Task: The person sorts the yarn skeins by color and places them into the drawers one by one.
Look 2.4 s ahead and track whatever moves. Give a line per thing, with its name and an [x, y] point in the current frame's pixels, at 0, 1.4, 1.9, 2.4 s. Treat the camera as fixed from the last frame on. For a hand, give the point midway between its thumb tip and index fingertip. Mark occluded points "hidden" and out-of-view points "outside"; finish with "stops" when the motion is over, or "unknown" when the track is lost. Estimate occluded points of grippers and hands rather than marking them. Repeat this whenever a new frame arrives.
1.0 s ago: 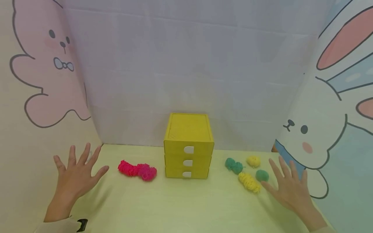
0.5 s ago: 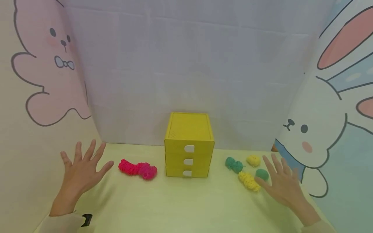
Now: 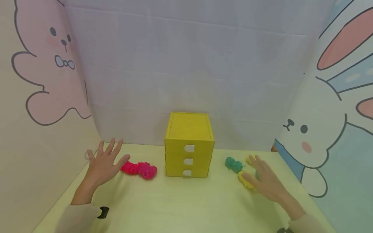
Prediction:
left hand: [125, 148] [164, 131] [166, 129] [169, 129]
right hand: [246, 164] [196, 158] [188, 152] [188, 150]

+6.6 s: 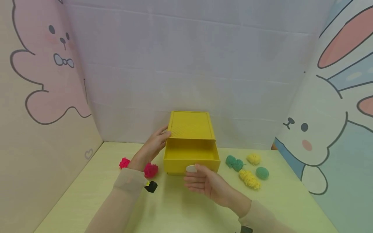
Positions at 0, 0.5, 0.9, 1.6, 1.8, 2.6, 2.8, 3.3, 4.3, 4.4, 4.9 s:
long yellow yarn skein: [249, 179] [249, 179] [249, 179] [249, 179] [249, 179] [248, 178] [249, 173] [237, 148] [185, 150] [182, 151] [177, 154]
right hand: [189, 169] [189, 170] [210, 184] [245, 174] [246, 174] [247, 176] [247, 172] [233, 147] [181, 148] [179, 150] [174, 154]

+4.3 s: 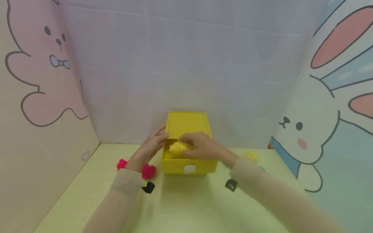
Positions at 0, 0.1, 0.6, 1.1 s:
long yellow yarn skein: [181, 149] [179, 151] [174, 154] [174, 154]
right hand: [178, 148] [176, 150] [171, 154] [172, 153]

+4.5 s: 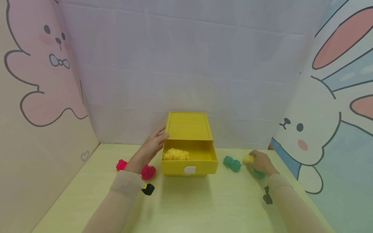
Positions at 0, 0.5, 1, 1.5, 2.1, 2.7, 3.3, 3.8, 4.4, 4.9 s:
small yellow yarn ball: [249, 160] [251, 153] [244, 144] [229, 142] [209, 146] [200, 154] stops
right hand: [247, 159] [248, 153] [241, 144] [225, 142] [207, 144] [197, 154] [195, 156] [204, 143] [220, 149] [216, 173]

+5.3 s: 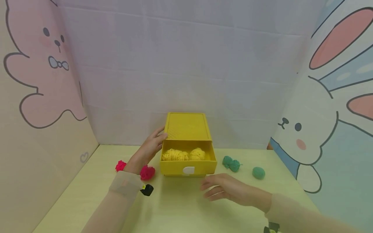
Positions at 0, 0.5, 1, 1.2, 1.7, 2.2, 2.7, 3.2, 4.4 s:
yellow top drawer with white handle: [188, 166] [188, 166] [188, 163] [187, 160] [188, 152] [187, 149] stops
right hand: [202, 182] [190, 173] [185, 168] [184, 164] [185, 155] [185, 151] [184, 149] [185, 151] [188, 164]

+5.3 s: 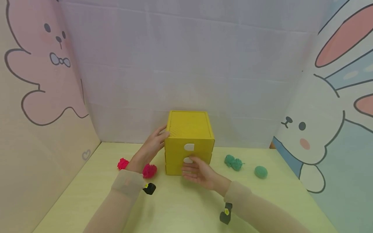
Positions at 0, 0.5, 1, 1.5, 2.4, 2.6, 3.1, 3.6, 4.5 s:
yellow middle drawer with white handle: [188, 159] [188, 162] [188, 167] [188, 174] [188, 179] stops
right hand: [185, 161] [185, 164] [186, 170] [185, 179] [186, 186] [185, 187] [187, 187] [204, 200] [235, 178]

